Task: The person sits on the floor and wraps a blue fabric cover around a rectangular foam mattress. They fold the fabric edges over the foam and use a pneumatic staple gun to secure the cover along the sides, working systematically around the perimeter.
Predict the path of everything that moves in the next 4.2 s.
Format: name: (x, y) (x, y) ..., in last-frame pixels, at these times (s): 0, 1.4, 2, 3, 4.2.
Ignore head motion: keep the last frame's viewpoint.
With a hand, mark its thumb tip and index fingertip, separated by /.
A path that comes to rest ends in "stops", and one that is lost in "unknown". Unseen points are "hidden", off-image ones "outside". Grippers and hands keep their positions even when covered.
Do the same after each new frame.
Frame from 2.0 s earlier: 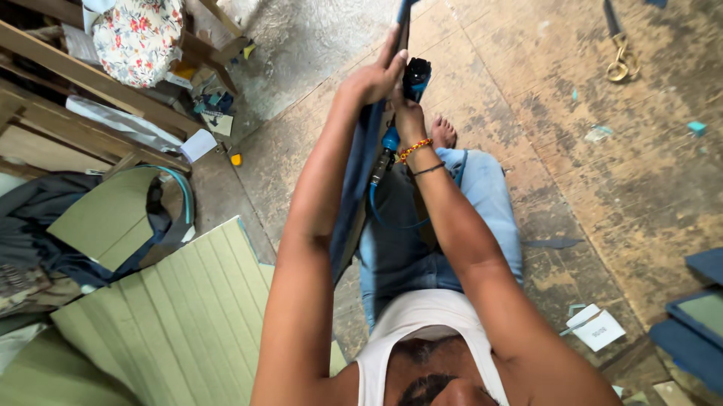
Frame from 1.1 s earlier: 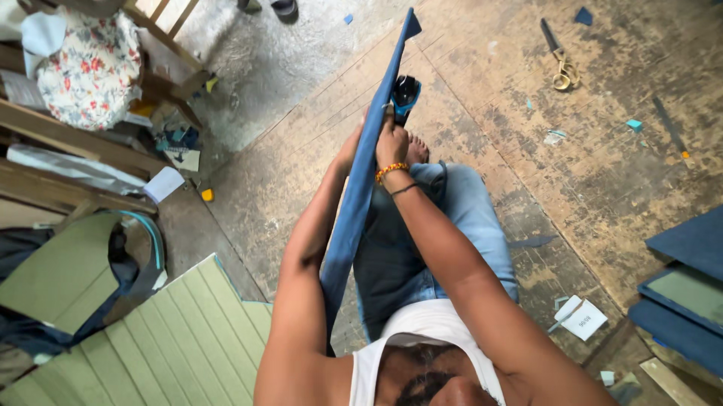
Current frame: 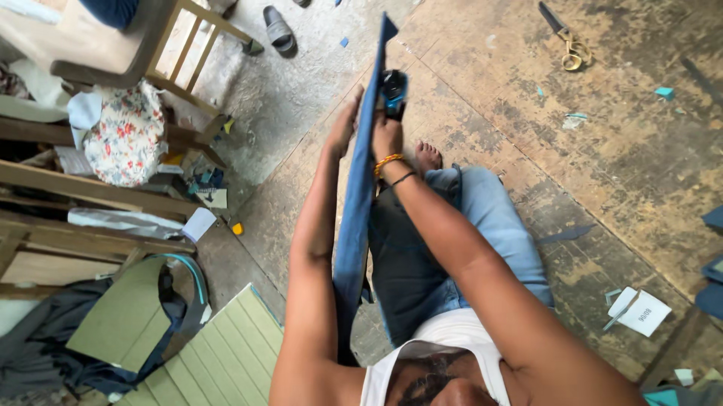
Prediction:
foam panel with blue fabric cover: (359, 186) (324, 187) (323, 193) (345, 177) (370, 200)
blue pneumatic staple gun: (393, 96) (363, 109) (349, 126) (405, 93) (402, 127)
left hand: (363, 82)/(369, 70) (301, 126)/(305, 84) (308, 145)/(304, 85) (343, 116)/(338, 76) (358, 86)/(362, 68)
right hand: (376, 91)/(372, 118) (365, 133)/(369, 132) (355, 150)/(356, 148) (379, 131)/(387, 122) (380, 118)/(369, 148)

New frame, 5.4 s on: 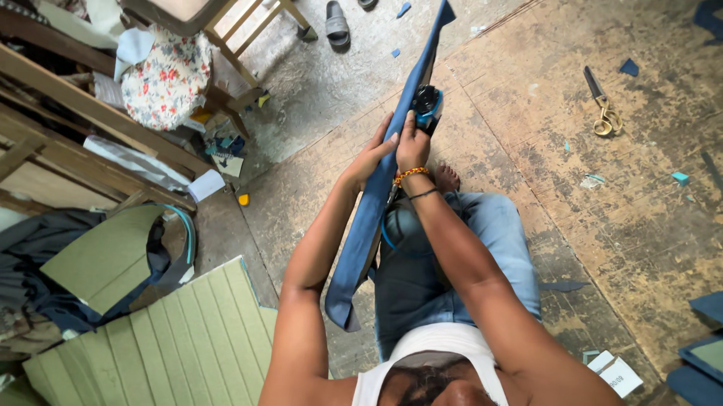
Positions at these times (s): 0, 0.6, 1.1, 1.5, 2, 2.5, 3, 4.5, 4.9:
foam panel with blue fabric cover: (382, 175) (389, 179) (386, 176) (379, 183) (378, 176) (372, 177) (364, 172) (353, 185) (363, 177)
blue pneumatic staple gun: (426, 109) (440, 111) (433, 113) (428, 116) (433, 111) (415, 108) (415, 113) (387, 136) (419, 124)
left hand: (400, 137)/(395, 110) (388, 122)/(402, 115) (404, 111)/(415, 96) (404, 100)/(414, 89) (418, 109)/(424, 79) (395, 110)/(401, 83) (362, 125)/(363, 85) (345, 137)/(348, 82) (358, 139)/(356, 78)
right hand: (411, 101)/(396, 126) (426, 104)/(407, 128) (419, 109)/(402, 128) (413, 114)/(401, 131) (419, 106)/(406, 118) (401, 107)/(390, 126) (394, 137)/(407, 116) (389, 158)/(390, 157) (404, 145)/(428, 127)

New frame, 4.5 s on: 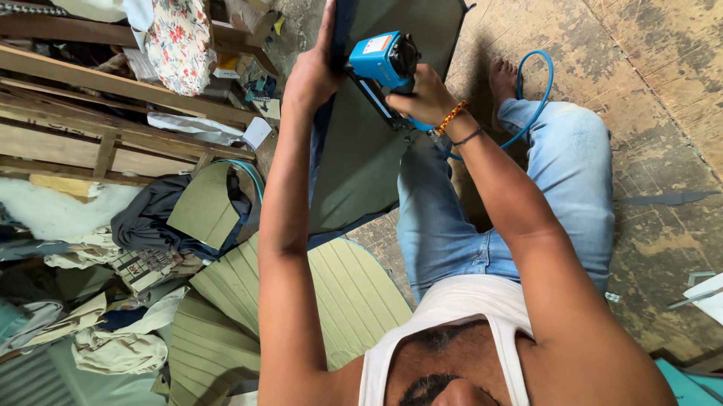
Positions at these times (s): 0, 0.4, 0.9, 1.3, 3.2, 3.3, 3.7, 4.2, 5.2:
foam panel with blue fabric cover: (364, 130) (372, 120) (387, 131) (407, 123) (356, 148) (359, 151) (414, 124) (438, 103) (439, 113)
blue pneumatic staple gun: (384, 68) (427, 34) (415, 66) (446, 50) hidden hidden hidden hidden (443, 23)
left hand: (345, 72)/(324, 2) (358, 72)/outside (415, 5)/outside outside (363, 199)/(358, 188) (366, 200)/(360, 190) (427, 193)/(421, 180) (463, 211)/(423, 175) (481, 224)/(444, 197)
right hand: (391, 97)/(393, 94) (412, 69)/(441, 34) (393, 69)/(390, 92) (411, 33)/(422, 49) unknown

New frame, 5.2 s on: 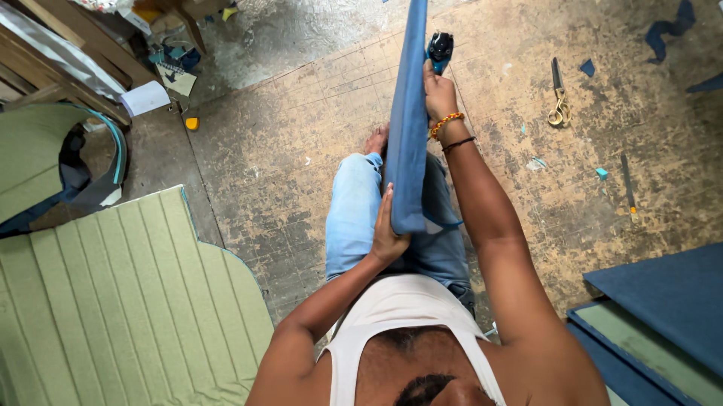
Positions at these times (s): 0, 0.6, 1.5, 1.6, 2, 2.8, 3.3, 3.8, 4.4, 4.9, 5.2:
foam panel with blue fabric cover: (409, 118) (411, 128) (400, 131) (396, 131) (393, 132) (376, 141) (367, 154) (368, 159) (368, 160) (402, 139) (412, 131)
blue pneumatic staple gun: (438, 54) (443, 75) (422, 95) (419, 94) (420, 94) (406, 102) (391, 94) (390, 104) (384, 110) (436, 121) (438, 104)
left hand: (405, 225)/(388, 190) (371, 187)/(384, 177) (406, 99)/(404, 67) (390, 91)/(394, 62) (394, 62)/(394, 44) (350, 108)/(347, 60) (338, 116)/(321, 61) (341, 128)/(321, 65) (345, 130)/(325, 63) (382, 112)/(387, 93) (405, 121)/(404, 93)
right hand: (424, 44)/(421, 82) (430, 81)/(408, 100) (410, 111)/(401, 128) (407, 111)/(399, 130) (406, 112)/(397, 135) (409, 138)/(410, 112) (399, 124)/(402, 122) (401, 133)/(400, 129) (392, 138)/(390, 128) (418, 141)/(416, 151) (431, 108)/(409, 126)

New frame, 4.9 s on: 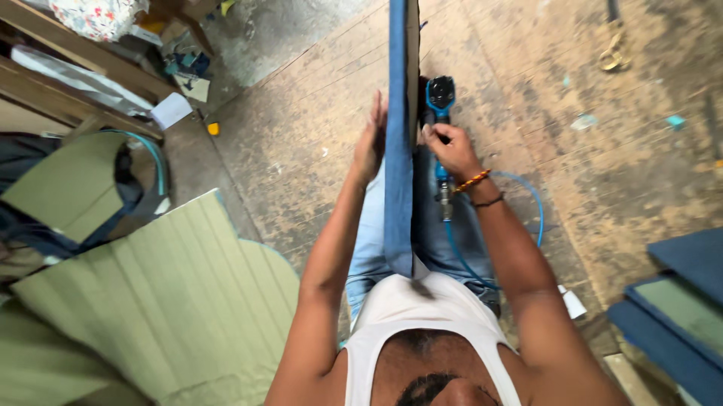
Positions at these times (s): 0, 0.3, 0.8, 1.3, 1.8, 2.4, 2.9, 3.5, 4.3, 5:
foam panel with blue fabric cover: (400, 135) (407, 128) (398, 130) (394, 149) (399, 148) (383, 153) (379, 167) (379, 171) (392, 153) (407, 159)
blue pneumatic staple gun: (441, 104) (435, 91) (420, 89) (418, 93) (425, 96) (414, 93) (414, 110) (402, 126) (440, 103) (431, 114)
left hand: (372, 112)/(379, 85) (393, 124)/(391, 89) (391, 87)/(392, 66) (394, 128)/(390, 84) (394, 83)/(389, 44) (366, 126)/(348, 83) (357, 138)/(330, 89) (359, 149)/(327, 90) (390, 115)/(354, 72) (388, 152)/(392, 115)
right hand: (422, 131)/(422, 140) (427, 98)/(407, 119) (406, 90)/(405, 119) (402, 104)/(401, 129) (412, 111)/(408, 131) (413, 136)/(419, 114) (421, 134)/(417, 112) (412, 148)/(408, 136) (428, 142)/(449, 113) (422, 127)/(416, 153)

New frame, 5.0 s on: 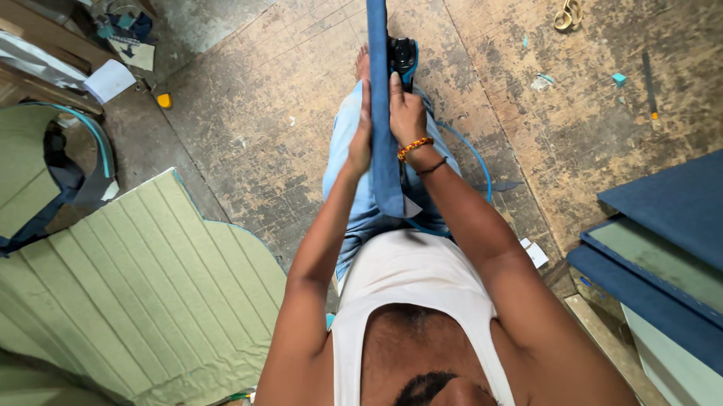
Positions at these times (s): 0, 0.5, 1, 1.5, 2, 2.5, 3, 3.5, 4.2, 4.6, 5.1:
foam panel with blue fabric cover: (381, 107) (373, 115) (371, 117) (375, 130) (357, 119) (352, 136) (353, 136) (355, 140) (376, 82) (389, 105) (383, 105)
blue pneumatic staple gun: (402, 62) (392, 69) (391, 74) (393, 79) (395, 77) (372, 88) (381, 97) (370, 107) (470, 83) (430, 97) (404, 85)
left hand: (363, 93)/(365, 56) (357, 85)/(351, 40) (349, 30)/(347, 2) (385, 92)/(376, 45) (332, 106)/(310, 61) (331, 122)/(297, 66) (338, 129)/(299, 65) (334, 128)/(297, 66) (385, 68)/(361, 31) (372, 119)/(376, 89) (370, 122)/(369, 87)
right hand: (394, 75)/(388, 106) (384, 84)/(381, 110) (382, 93)/(382, 118) (383, 101)/(378, 115) (408, 109)/(420, 80) (389, 114)/(390, 109) (394, 124)/(395, 121) (389, 130)/(390, 127) (444, 119)/(452, 113) (425, 104)/(415, 127) (395, 89)/(389, 119)

